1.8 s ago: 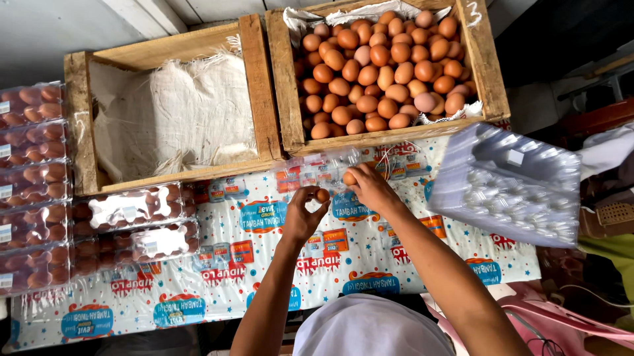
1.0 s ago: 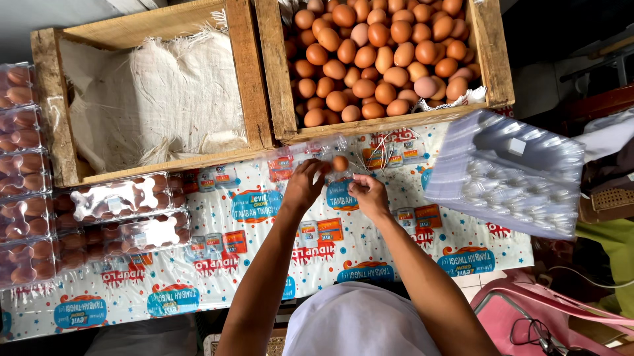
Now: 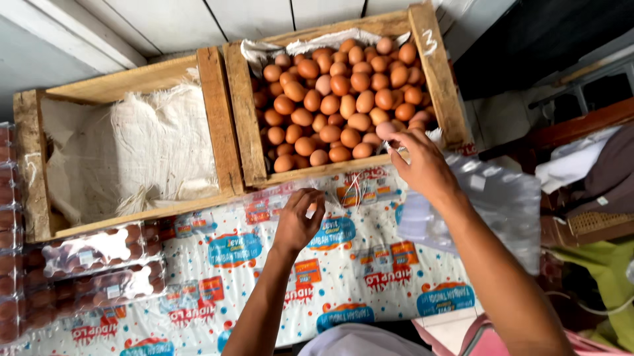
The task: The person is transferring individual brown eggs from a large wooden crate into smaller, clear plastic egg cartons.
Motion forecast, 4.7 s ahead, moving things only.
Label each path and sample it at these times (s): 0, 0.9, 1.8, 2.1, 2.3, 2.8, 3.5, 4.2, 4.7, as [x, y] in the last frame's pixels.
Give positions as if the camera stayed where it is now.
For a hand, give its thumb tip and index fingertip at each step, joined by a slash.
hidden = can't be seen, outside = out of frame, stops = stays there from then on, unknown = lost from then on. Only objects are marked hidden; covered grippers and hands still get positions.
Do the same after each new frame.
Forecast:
pale pinkish egg: [386, 131] [398, 130] [325, 218] stops
brown egg: hidden hidden [286, 198] [279, 236] [285, 236] [299, 223] [303, 223] stops
brown egg: hidden hidden hidden hidden hidden hidden hidden [309, 145] [319, 190]
left hand: [321, 200]/[324, 193] [348, 143]/[351, 138] [292, 210]/[275, 189] [288, 248]/[274, 228] [294, 249]/[277, 231] [303, 234]/[302, 221] [304, 233]/[301, 219] [277, 204]/[274, 193] [290, 167]/[283, 159]
right hand: [391, 152]/[390, 135] [403, 139]/[403, 113] [322, 233]/[319, 209] [316, 237]/[311, 217] [315, 233]/[311, 216] [319, 228]/[321, 217] [316, 204]/[314, 193] [297, 156]/[299, 133] [305, 205]/[313, 177]

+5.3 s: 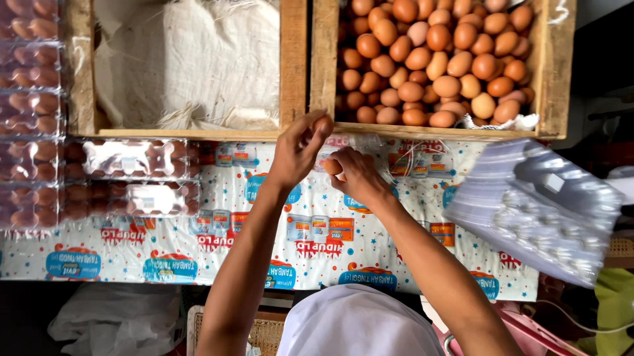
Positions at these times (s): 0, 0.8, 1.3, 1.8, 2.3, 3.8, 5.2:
brown egg: [323, 127] [329, 186] [333, 181] [346, 183] stops
brown egg: hidden hidden hidden hidden [429, 123] [338, 163] [329, 163]
brown egg: hidden hidden hidden hidden [390, 115] [321, 158] [320, 181]
left hand: [329, 127]/[324, 111] [334, 194]/[328, 178] [336, 192]/[334, 177] [347, 191]/[341, 175] [410, 128]/[408, 117] [332, 173]/[318, 149] [323, 192]/[322, 178]
right hand: [332, 177]/[329, 157] [372, 178]/[371, 173] [375, 190]/[378, 181] [418, 158]/[421, 148] [436, 118]/[449, 111] [345, 180]/[350, 158] [384, 179]/[382, 176]

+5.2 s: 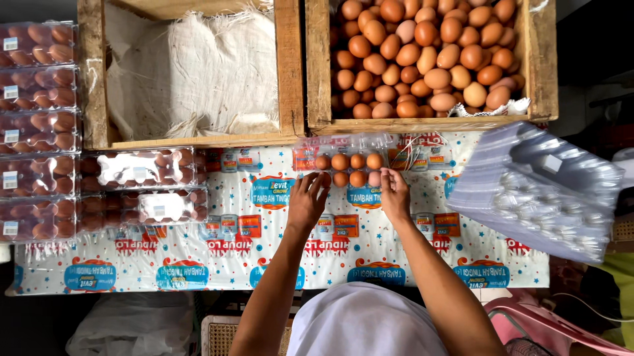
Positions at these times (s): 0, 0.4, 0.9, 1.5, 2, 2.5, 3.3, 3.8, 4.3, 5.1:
clear plastic egg carton: [341, 162] [340, 163] [355, 167] [363, 160] stops
reddish brown egg: hidden hidden hidden hidden hidden [468, 55] [509, 79] [383, 158] [325, 159] [325, 160]
light brown egg: hidden hidden hidden hidden hidden hidden [456, 42] [340, 164] [309, 203] [326, 175]
left hand: [326, 188]/[323, 174] [327, 185]/[319, 175] [345, 190]/[335, 178] [352, 181]/[343, 168] [383, 137]/[376, 133] [438, 84]/[435, 76] [470, 52]/[447, 42] [349, 172]/[336, 156] [319, 209]/[303, 193] [331, 185]/[324, 169]
right hand: [384, 171]/[382, 168] [374, 181]/[382, 171] [391, 185]/[398, 176] [402, 166]/[408, 154] [496, 92]/[502, 81] [461, 53]/[473, 39] [510, 82]/[519, 62] [382, 167]/[376, 145] [324, 169]/[323, 151] [378, 161]/[368, 150]

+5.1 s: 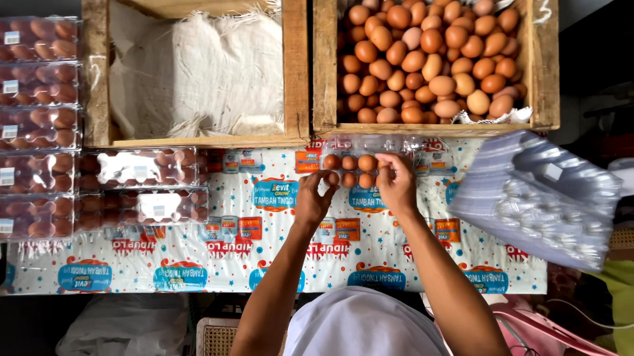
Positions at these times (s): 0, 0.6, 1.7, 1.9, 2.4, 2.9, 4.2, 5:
clear plastic egg carton: [368, 163] [368, 163] [366, 171] [360, 175] [339, 187] [340, 176] stops
brown egg: [349, 163] [349, 163] [349, 163] [349, 163] [349, 163] [349, 163] [323, 177] [318, 178]
light brown egg: [332, 179] [333, 179] [329, 184] [329, 184] [329, 184] [329, 184] [303, 195] [285, 198]
left hand: [337, 188]/[330, 173] [335, 181]/[330, 170] [321, 183]/[318, 179] [315, 186]/[314, 182] [297, 203]/[295, 197] [299, 214]/[296, 199] [307, 202]/[299, 190] [291, 204]/[278, 193]
right hand: [385, 166]/[376, 155] [375, 165]/[376, 147] [401, 185]/[411, 181] [394, 188]/[404, 185] [374, 200]/[386, 193] [370, 212]/[381, 194] [323, 188]/[324, 182] [316, 190]/[309, 169]

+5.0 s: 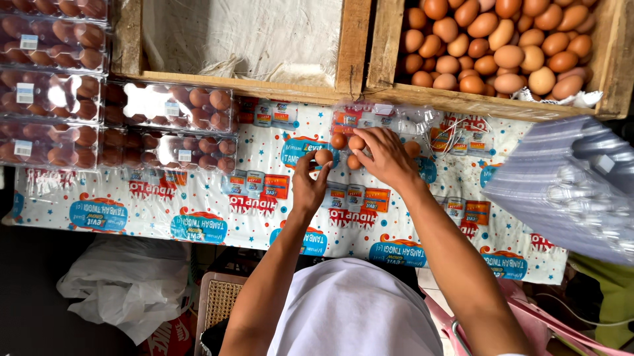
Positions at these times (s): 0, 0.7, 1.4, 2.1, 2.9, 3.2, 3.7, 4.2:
brown egg: [393, 148] [393, 148] [393, 148] [393, 148] [392, 147] [394, 146] [390, 143] [368, 158]
pale pinkish egg: [409, 169] [409, 169] [410, 168] [408, 169] [418, 173] [425, 167] [418, 151] [391, 148]
light brown egg: [323, 157] [310, 164] hidden hidden [337, 161] stops
left hand: [331, 164]/[316, 152] [319, 171]/[303, 157] [354, 155]/[357, 138] [357, 152]/[357, 141] [384, 157]/[392, 143] [389, 152]/[395, 148] [394, 155]/[393, 136] [372, 169]/[368, 155]
right hand: [356, 153]/[353, 130] [334, 168]/[335, 158] [412, 165]/[414, 156] [406, 178]/[412, 161] [418, 183]/[429, 165] [425, 176]/[437, 159] [419, 159]/[430, 142] [393, 157]/[392, 141]

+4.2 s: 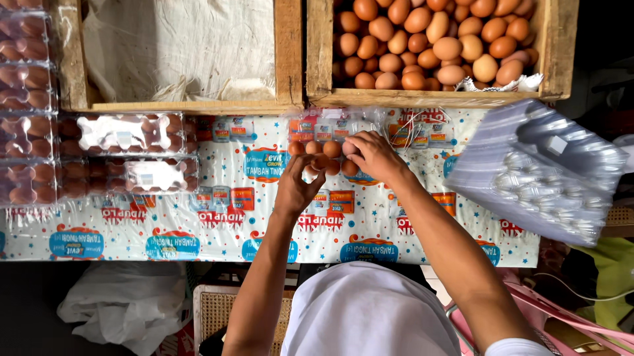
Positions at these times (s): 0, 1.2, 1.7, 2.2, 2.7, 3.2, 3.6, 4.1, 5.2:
brown egg: [318, 162] hidden [369, 165] stops
left hand: [323, 172]/[317, 159] [372, 172]/[372, 164] [372, 172]/[371, 164] [290, 132]/[278, 114] [285, 149]/[284, 144] [288, 179]/[289, 178] [287, 187]/[291, 179] [285, 191]/[289, 177] [295, 186]/[294, 169]
right hand: [349, 157]/[347, 141] [386, 171]/[385, 164] [380, 172]/[380, 164] [382, 127]/[391, 109] [382, 151]/[386, 152] [333, 185]/[331, 183] [306, 182]/[307, 180] [316, 183]/[317, 182] [330, 180]/[332, 181]

